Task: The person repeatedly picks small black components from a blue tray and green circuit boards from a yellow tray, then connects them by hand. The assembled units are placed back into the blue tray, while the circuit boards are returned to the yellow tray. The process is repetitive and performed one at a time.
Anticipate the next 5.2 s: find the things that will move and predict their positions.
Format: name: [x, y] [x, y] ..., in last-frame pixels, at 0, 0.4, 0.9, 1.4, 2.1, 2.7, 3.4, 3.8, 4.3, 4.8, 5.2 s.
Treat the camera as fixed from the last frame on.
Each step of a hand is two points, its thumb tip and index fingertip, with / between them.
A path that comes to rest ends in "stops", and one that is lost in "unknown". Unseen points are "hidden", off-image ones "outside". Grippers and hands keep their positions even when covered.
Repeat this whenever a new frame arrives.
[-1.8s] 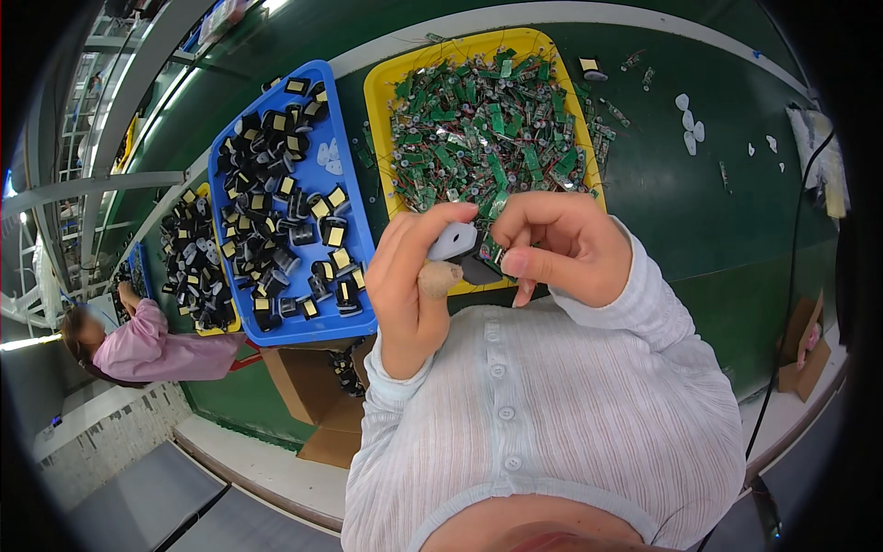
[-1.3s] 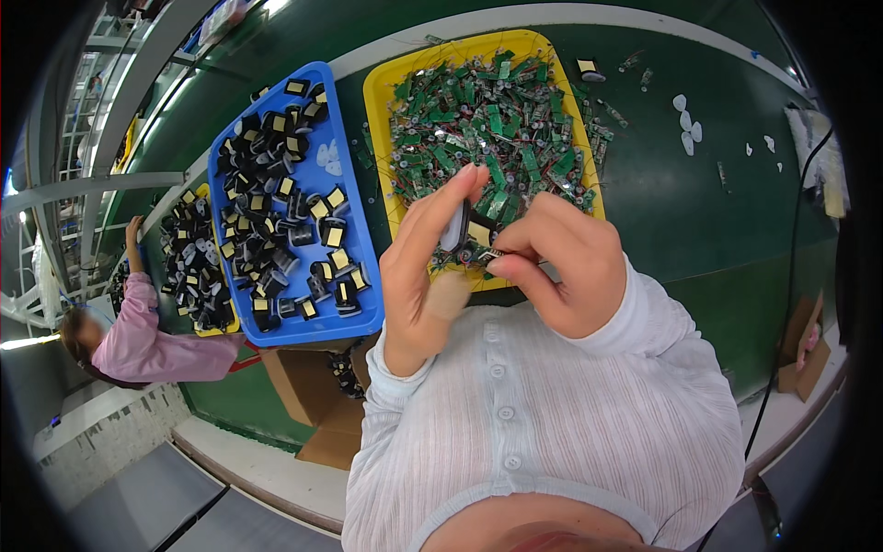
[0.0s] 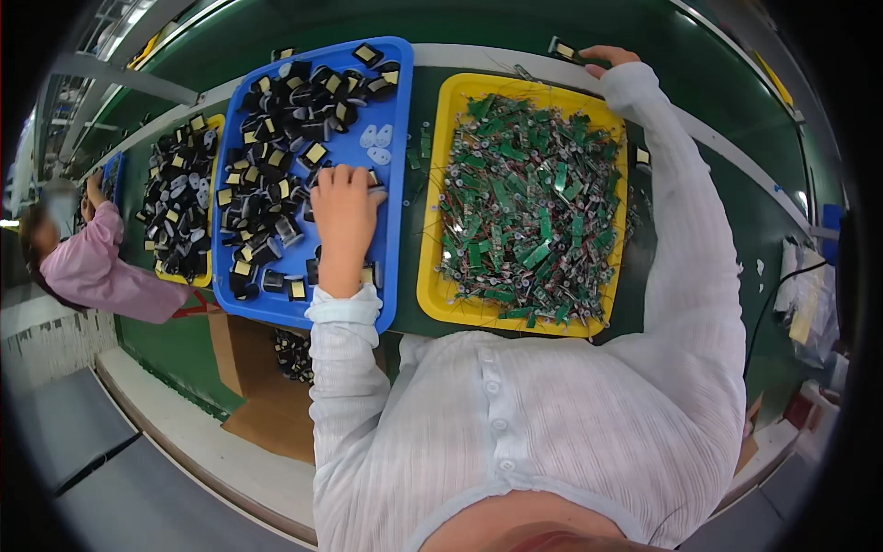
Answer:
black plastic housing with yellow pad: [563, 50] [302, 63] stops
black plastic housing with yellow pad: [370, 179] [364, 227] [400, 236] [536, 247] [585, 260] [588, 278] [581, 281] [579, 301] [563, 337] stops
green circuit board with wires: hidden hidden hidden [539, 281] [564, 285] [563, 294] [550, 304] [551, 312] [557, 318] [549, 323] [539, 317]
left hand: [377, 193]/[368, 183] [340, 217]/[362, 225] [376, 235]/[391, 235] [522, 292]/[506, 249] [550, 305]/[539, 271] [546, 312]/[539, 282] [534, 304]/[526, 275] [542, 319]/[529, 265] [526, 313]/[533, 279] [527, 309]/[530, 281] [539, 322]/[524, 284]
right hand: [593, 75]/[589, 62] [525, 207]/[525, 198] [476, 212]/[463, 205] [553, 283]/[557, 269] [574, 291]/[572, 279] [571, 299]/[574, 288] [558, 315]/[556, 290] [563, 322]/[562, 302] [568, 323]/[564, 304] [558, 330]/[558, 309] [550, 324]/[542, 314]

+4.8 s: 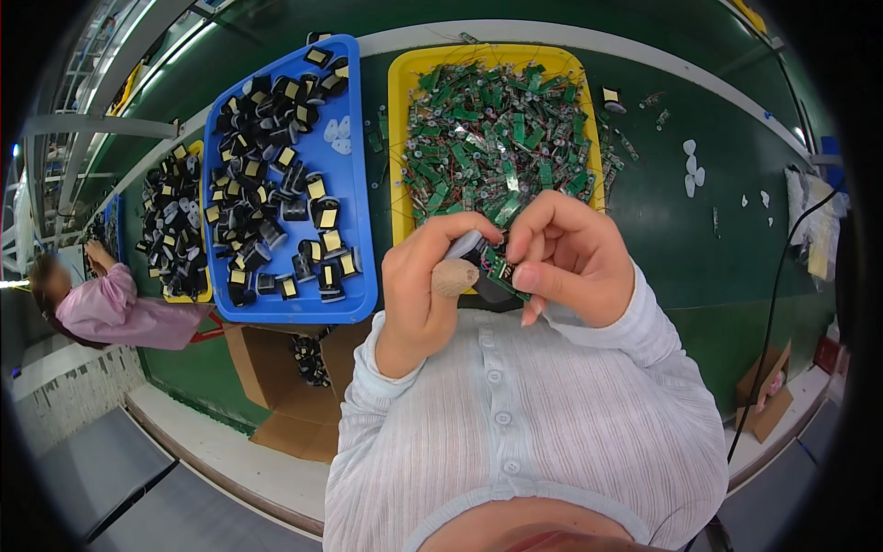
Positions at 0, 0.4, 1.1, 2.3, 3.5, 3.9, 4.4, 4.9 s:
black plastic housing with yellow pad: [481, 269] [472, 262] [454, 226] [445, 7] stops
black plastic housing with yellow pad: [326, 214] [326, 214] [326, 214] [308, 213] [497, 186] [501, 191] [505, 206] [520, 212]
green circuit board with wires: [504, 270] [496, 267] [487, 247] hidden hidden hidden hidden hidden
green circuit board with wires: hidden hidden hidden hidden [534, 220] [523, 242] [510, 257] [524, 254]
left hand: [473, 257]/[482, 231] [491, 270]/[472, 234] [477, 250]/[469, 189] [324, 212]/[306, 205] [502, 242]/[483, 197] [504, 245]/[484, 201] [480, 246]/[482, 214] [514, 269]/[500, 217]
right hand: [514, 276]/[513, 254] [507, 272]/[501, 264] [499, 252]/[497, 239] [520, 83]/[521, 67] [526, 232]/[533, 216] [510, 251]/[522, 223] [492, 276]/[500, 234] [513, 260]/[516, 237]

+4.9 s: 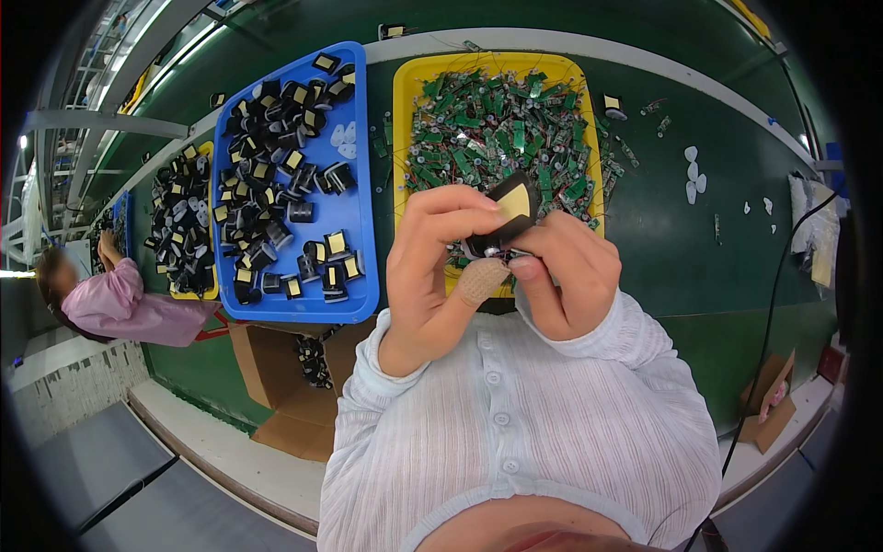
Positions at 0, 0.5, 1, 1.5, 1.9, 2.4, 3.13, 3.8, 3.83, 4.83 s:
black plastic housing with yellow pad: [506, 213] [476, 208] [480, 217] [487, 242] [484, 228] [454, 269] [471, 262] [465, 236] [467, 234] [458, 244]
green circuit board with wires: [516, 255] [506, 259] [508, 258] [499, 278] [507, 252] [511, 261] [506, 257] [495, 255] stops
left hand: [505, 270]/[492, 219] [495, 261]/[465, 221] [500, 271]/[471, 229] [484, 279]/[474, 250] [503, 273]/[473, 221] [478, 266]/[465, 215] [479, 256]/[479, 216] [474, 248]/[485, 193] [472, 246]/[485, 186] [475, 266]/[487, 186]
right hand: [506, 261]/[509, 239] [501, 266]/[500, 245] [501, 261]/[495, 250] [496, 282]/[489, 266] [514, 251]/[501, 251] [521, 265]/[521, 239] [513, 282]/[510, 243] [502, 279]/[514, 269] [501, 277]/[516, 266] [503, 270]/[514, 252]

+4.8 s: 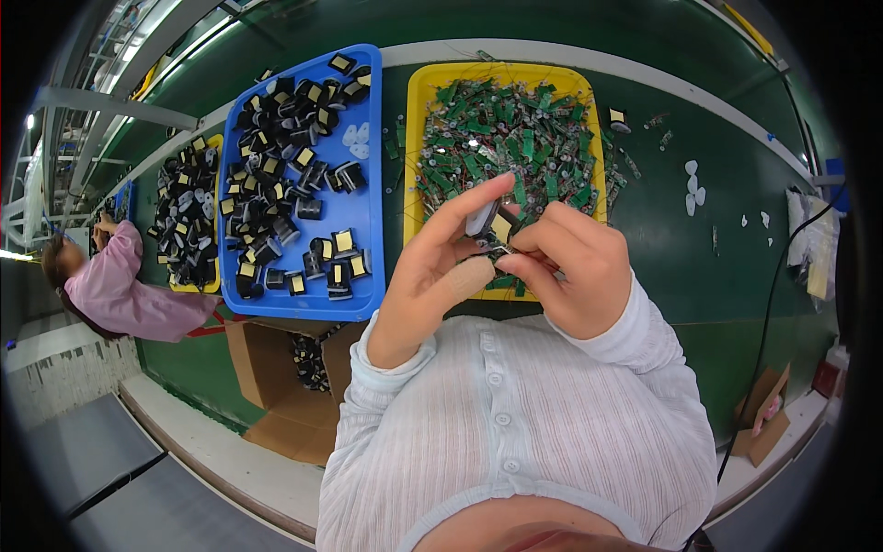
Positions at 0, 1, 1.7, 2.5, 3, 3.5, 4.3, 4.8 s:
black plastic housing with yellow pad: [493, 224] [426, 189] [521, 23] [489, 18] stops
black plastic housing with yellow pad: [335, 179] [335, 179] [340, 176] [403, 199] [443, 171] [434, 187] [473, 178] [513, 180]
green circuit board with wires: [501, 251] [479, 222] [541, 36] hidden hidden hidden hidden hidden
green circuit board with wires: hidden hidden hidden hidden hidden hidden [550, 160] [542, 224]
left hand: [489, 262]/[503, 186] [475, 227]/[464, 175] [357, 192]/[338, 182] [405, 217]/[402, 197] [454, 195]/[436, 177] [443, 212]/[428, 191] [482, 214]/[465, 186] [525, 240]/[498, 193]
right hand: [514, 268]/[525, 250] [492, 230]/[491, 214] [541, 38]/[543, 33] [542, 93]/[542, 84] [537, 185]/[528, 177] [513, 222]/[505, 216] [553, 158]/[546, 136] [539, 228]/[541, 218]

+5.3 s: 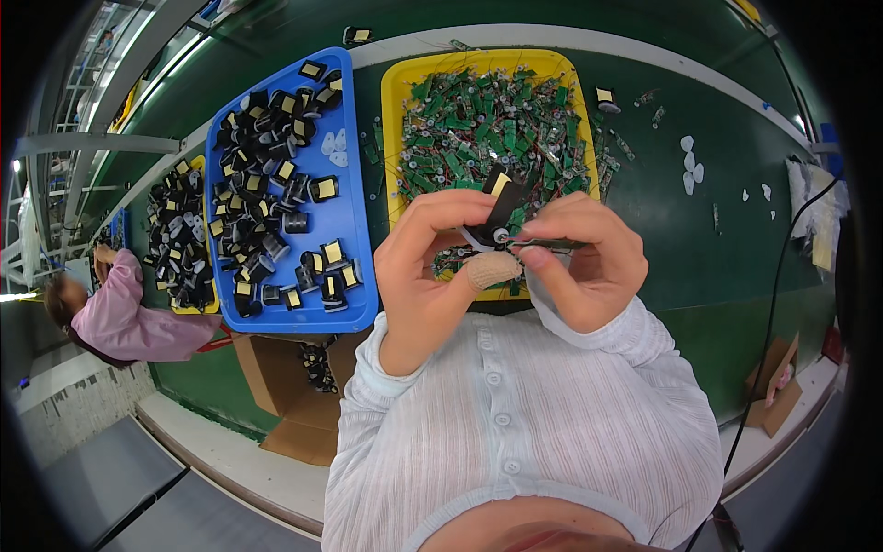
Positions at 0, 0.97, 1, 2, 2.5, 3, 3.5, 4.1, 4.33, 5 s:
black plastic housing with yellow pad: [499, 208] [518, 230] [518, 231] [487, 244] [496, 264] [495, 266] [493, 245] [448, 243] [425, 170] [493, 14]
green circuit board with wires: [527, 248] [518, 267] [518, 268] [518, 270] [527, 258] [519, 255] [504, 264] [488, 256] [468, 182] hidden
left hand: [516, 266]/[481, 212] [506, 276]/[488, 240] [504, 276]/[488, 240] [490, 266]/[461, 225] [461, 253]/[486, 215] [477, 250]/[482, 213] [468, 273]/[491, 190] [469, 266]/[459, 205] [420, 209]/[395, 167] [335, 200]/[320, 189]
right hand: [525, 249]/[530, 223] [507, 274]/[509, 256] [507, 275]/[508, 256] [532, 278]/[521, 262] [536, 272]/[537, 245] [529, 271]/[533, 249] [517, 279]/[525, 269] [506, 266]/[497, 249] [488, 183]/[482, 166] [517, 30]/[508, 22]

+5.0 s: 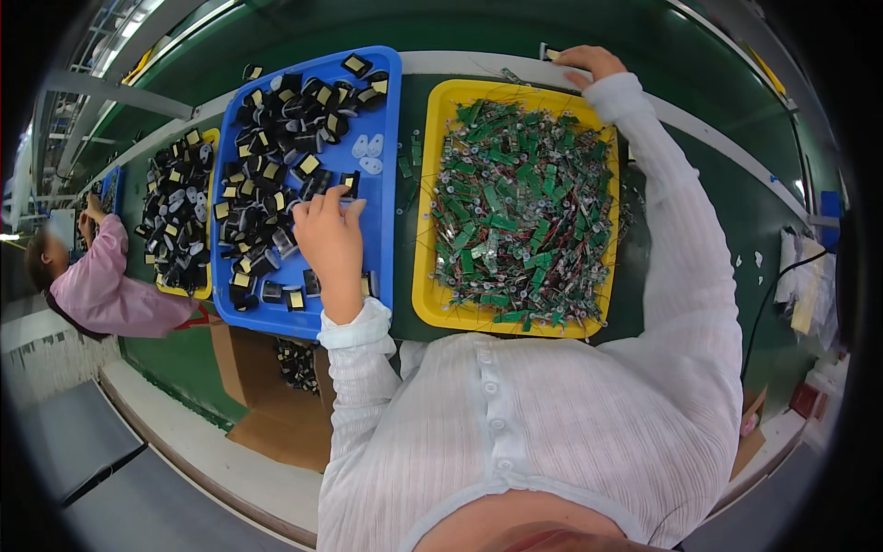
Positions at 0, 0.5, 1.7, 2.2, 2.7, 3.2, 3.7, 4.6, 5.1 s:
black plastic housing with yellow pad: [346, 185] [450, 226] [584, 262] [592, 281] [605, 287] [581, 278] [560, 305] [561, 314] [572, 301]
green circuit board with wires: hidden hidden [575, 294] [566, 312] [575, 311] [569, 302] [572, 315] [574, 325] [565, 317]
left hand: [357, 206]/[345, 192] [450, 252]/[437, 225] [564, 303]/[553, 265] [555, 307]/[560, 281] [567, 317]/[572, 285] [557, 301]/[560, 267] [545, 309]/[552, 253] [560, 331]/[559, 261] [574, 351]/[575, 250]
right hand: [567, 73]/[560, 63] [530, 172]/[527, 159] [568, 301]/[567, 294] [554, 321]/[561, 303] [568, 319]/[572, 304] [571, 316]/[567, 292] [577, 324]/[580, 300] [576, 339]/[582, 316] [567, 332]/[580, 321]

